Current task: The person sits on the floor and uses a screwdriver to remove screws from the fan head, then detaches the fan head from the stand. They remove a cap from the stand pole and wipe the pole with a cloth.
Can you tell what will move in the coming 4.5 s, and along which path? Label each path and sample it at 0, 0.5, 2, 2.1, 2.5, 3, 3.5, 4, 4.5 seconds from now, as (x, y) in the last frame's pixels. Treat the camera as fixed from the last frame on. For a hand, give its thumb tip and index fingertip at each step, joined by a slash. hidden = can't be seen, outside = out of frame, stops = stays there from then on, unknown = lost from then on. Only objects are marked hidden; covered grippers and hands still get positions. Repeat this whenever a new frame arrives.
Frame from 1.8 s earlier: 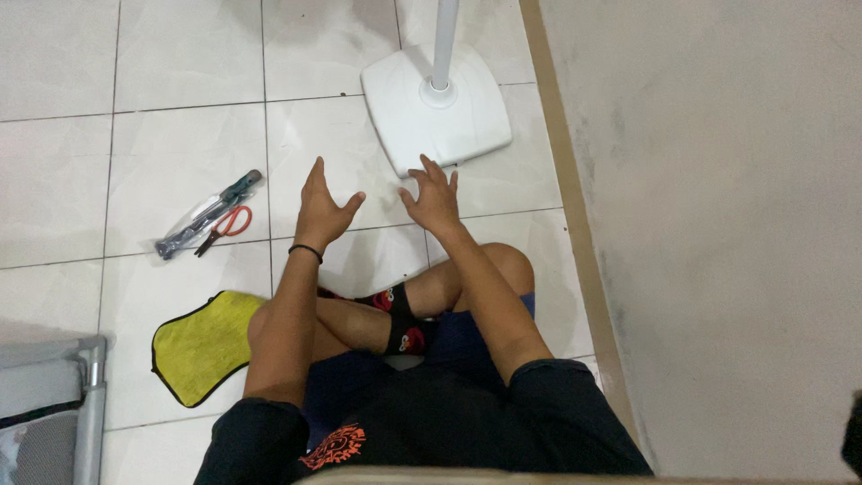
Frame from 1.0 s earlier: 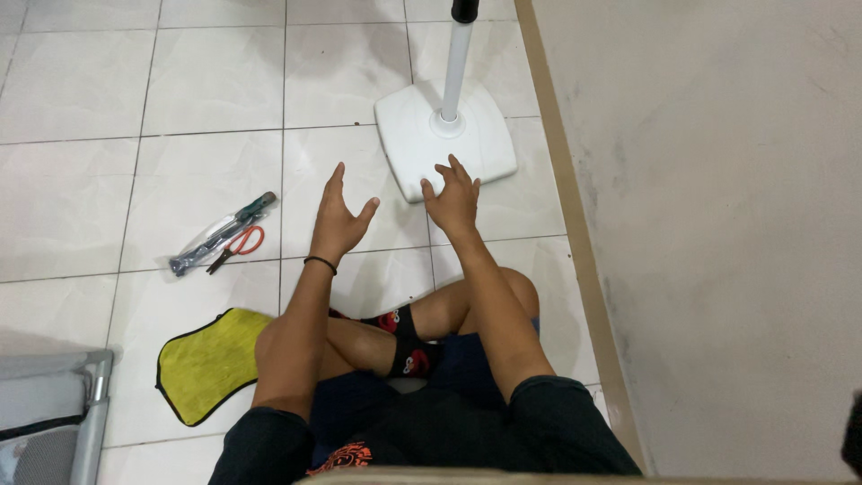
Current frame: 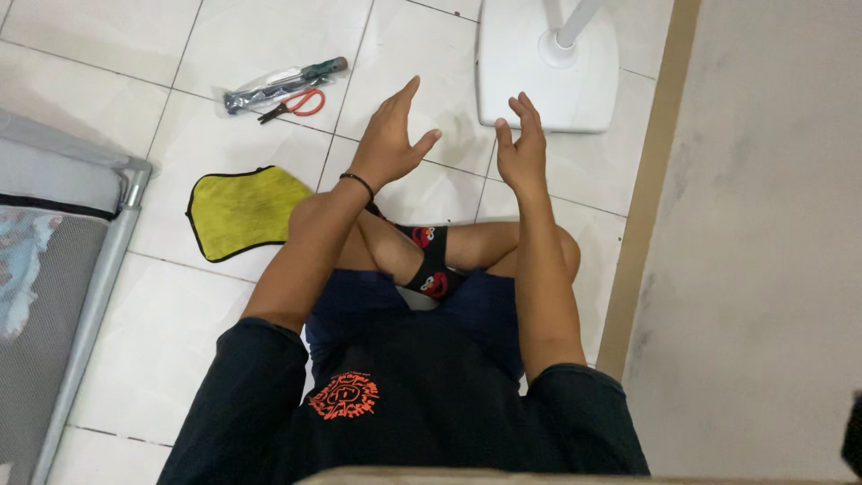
white pedestal fan: (566, 40) (566, 40) outside outside outside outside outside outside outside
green and gray screwdriver: (312, 74) (312, 74) (312, 74) (312, 74) (312, 74) (312, 74) (318, 77) (344, 50) outside
left hand: (437, 136)/(415, 78) outside outside outside outside outside (333, 89)/(332, 79) (324, 77)/(326, 64) (478, 70)/(515, 49)
right hand: (500, 122)/(512, 101) outside outside outside outside outside outside outside (474, 91)/(511, 49)

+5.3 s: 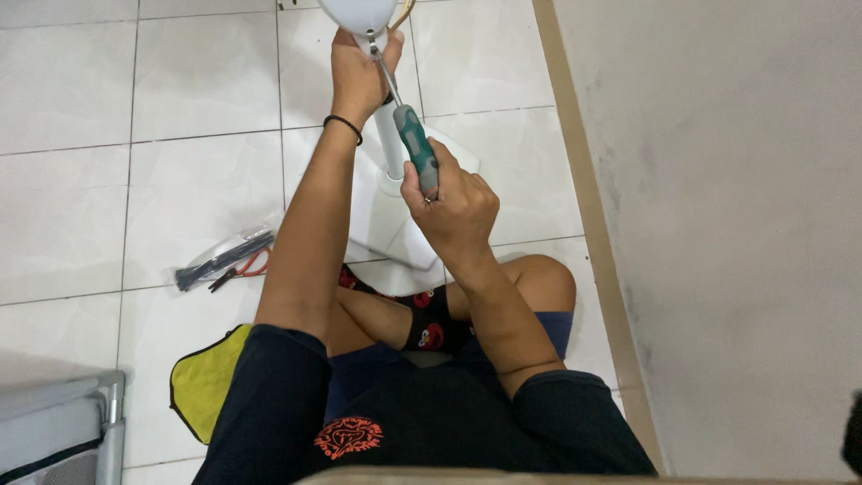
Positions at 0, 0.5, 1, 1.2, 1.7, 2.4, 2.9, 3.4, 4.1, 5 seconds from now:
green and gray screwdriver: (408, 125) (410, 124) (408, 120) (406, 119) (407, 119) (400, 121) (396, 118) (428, 119) (410, 128) (400, 131)
left hand: (399, 35)/(387, 31) (403, 35)/(385, 23) (404, 34)/(385, 26) (405, 33)/(386, 26) (407, 30)/(384, 14) (392, 19)/(367, 5) (375, 11)/outside (394, 58)/(382, 44) (379, 28)/(368, 26) (383, 29)/(369, 29)
right hand: (410, 163)/(433, 139) (409, 161)/(432, 140) (410, 159)/(432, 139) (407, 158)/(431, 139) (406, 158)/(430, 141) (398, 161)/(420, 121) (408, 160)/(416, 110) (438, 112)/(425, 128) (406, 137)/(411, 124) (413, 152)/(410, 96)

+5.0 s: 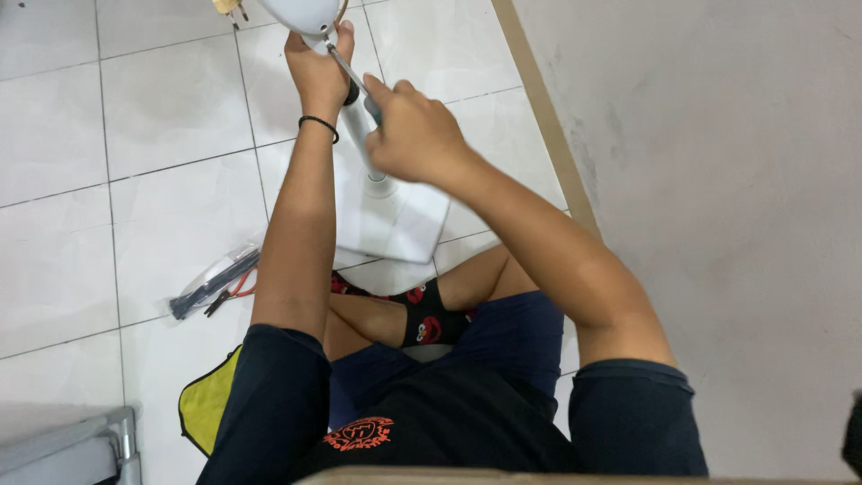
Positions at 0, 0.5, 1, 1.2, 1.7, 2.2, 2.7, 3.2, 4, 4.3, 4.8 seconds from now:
white pedestal fan: (350, 102) (357, 48) outside (382, 38) (384, 124) stops
green and gray screwdriver: (372, 105) (418, 89) (426, 93) (432, 92) (404, 109) (407, 112) (399, 112) (411, 110) (412, 113) (403, 114) (407, 100)
left hand: (348, 24)/(336, 27) (374, 64)/(353, 34) (384, 77)/(393, 54) (403, 69)/(381, 51) (385, 41)/(360, 27) (369, 41)/(350, 28) stops
right hand: (389, 131)/(380, 79) (416, 110)/(404, 76) (457, 84)/(432, 95) (447, 103)/(439, 96) (422, 138)/(412, 98) (425, 120)/(407, 120) (401, 144)/(402, 100) (419, 120)/(405, 103) (444, 131)/(433, 115) (421, 128)/(408, 127) (415, 128)/(418, 100)

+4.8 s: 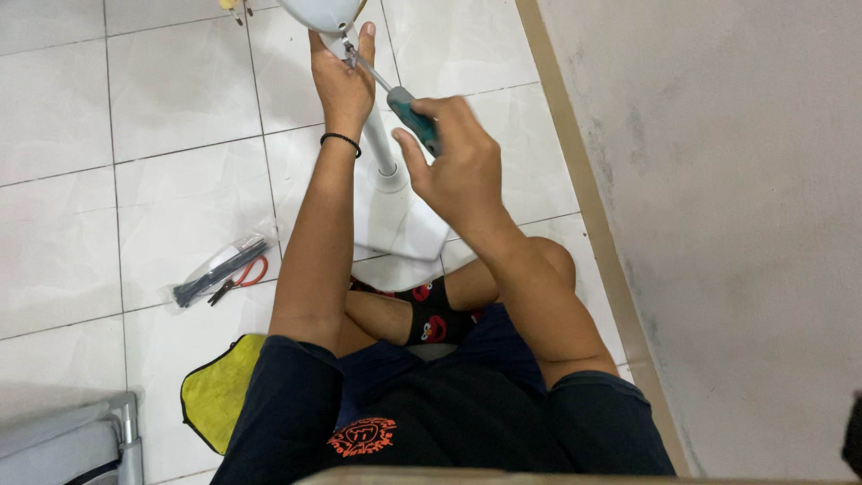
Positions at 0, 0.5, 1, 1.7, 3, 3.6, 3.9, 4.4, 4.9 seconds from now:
green and gray screwdriver: (404, 105) (401, 120) (396, 111) (398, 108) (411, 112) (398, 112) (401, 109) (388, 117) (399, 119)
left hand: (370, 28)/(344, 10) (374, 29)/(346, 12) (379, 44)/(354, 22) (375, 46)/(345, 18) (370, 45)/(340, 18) stops
right hand: (412, 135)/(416, 106) (433, 136)/(413, 119) (411, 146)/(422, 113) (419, 146)/(423, 122) (450, 118)/(426, 117) (414, 146)/(396, 122) (410, 143)/(425, 115) (398, 158)/(396, 145) (421, 124)/(423, 108)

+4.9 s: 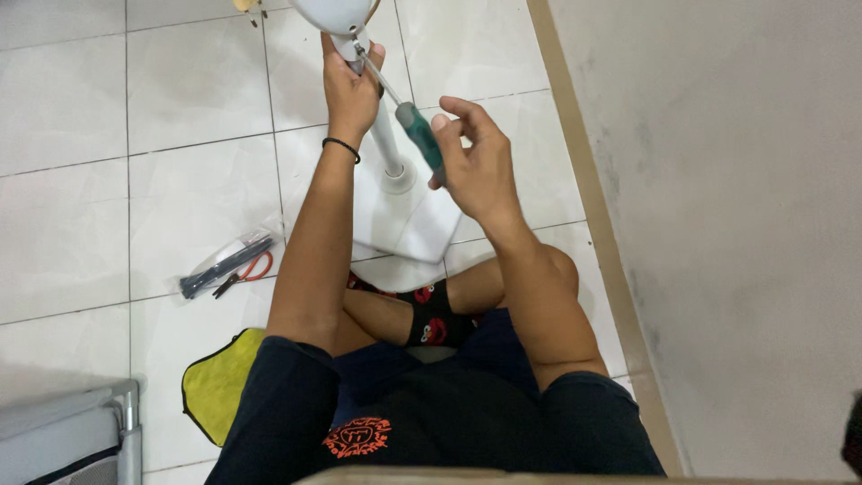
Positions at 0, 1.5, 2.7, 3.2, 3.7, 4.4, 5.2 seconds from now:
white pedestal fan: (381, 115) (373, 90) (360, 79) (349, 81) (357, 91) stops
green and gray screwdriver: (411, 120) (472, 143) (473, 196) (473, 196) (473, 204) (437, 134) (423, 121)
left hand: (380, 45)/(350, 19) (351, 37)/(322, 2) outside outside (280, 41)/(347, 19) (325, 49)/(360, 55) (326, 46)/(361, 50)
right hand: (431, 125)/(434, 110) (468, 171)/(482, 158) (328, 69)/(341, 63) (326, 77)/(335, 73) (461, 208)/(489, 202) (460, 173)/(462, 152) (463, 137)/(423, 152)

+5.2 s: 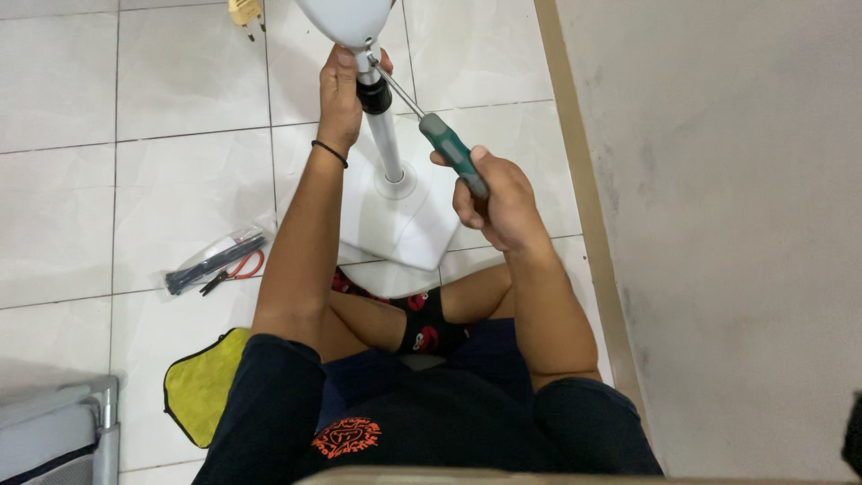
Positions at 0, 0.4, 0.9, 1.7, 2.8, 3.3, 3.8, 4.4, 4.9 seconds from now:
green and gray screwdriver: (438, 132) (431, 127) (426, 126) (424, 129) (422, 131) (426, 131) (427, 130) (494, 197) (473, 214)
left hand: (342, 50)/(376, 55) (340, 49)/(373, 49) (343, 50)/(376, 49) (341, 51)/(376, 52) (341, 53)/(376, 51) (341, 52)/(377, 50) (342, 53)/(378, 55) (350, 59)/(372, 50) (351, 76)/(374, 67)
right hand: (477, 150)/(435, 162) (450, 157)/(444, 130) (449, 140)/(452, 131) (434, 154)/(464, 131) (426, 169)/(452, 127) (427, 167)/(458, 127) (436, 164)/(446, 145) (493, 201)/(504, 201) (404, 233)/(399, 226)

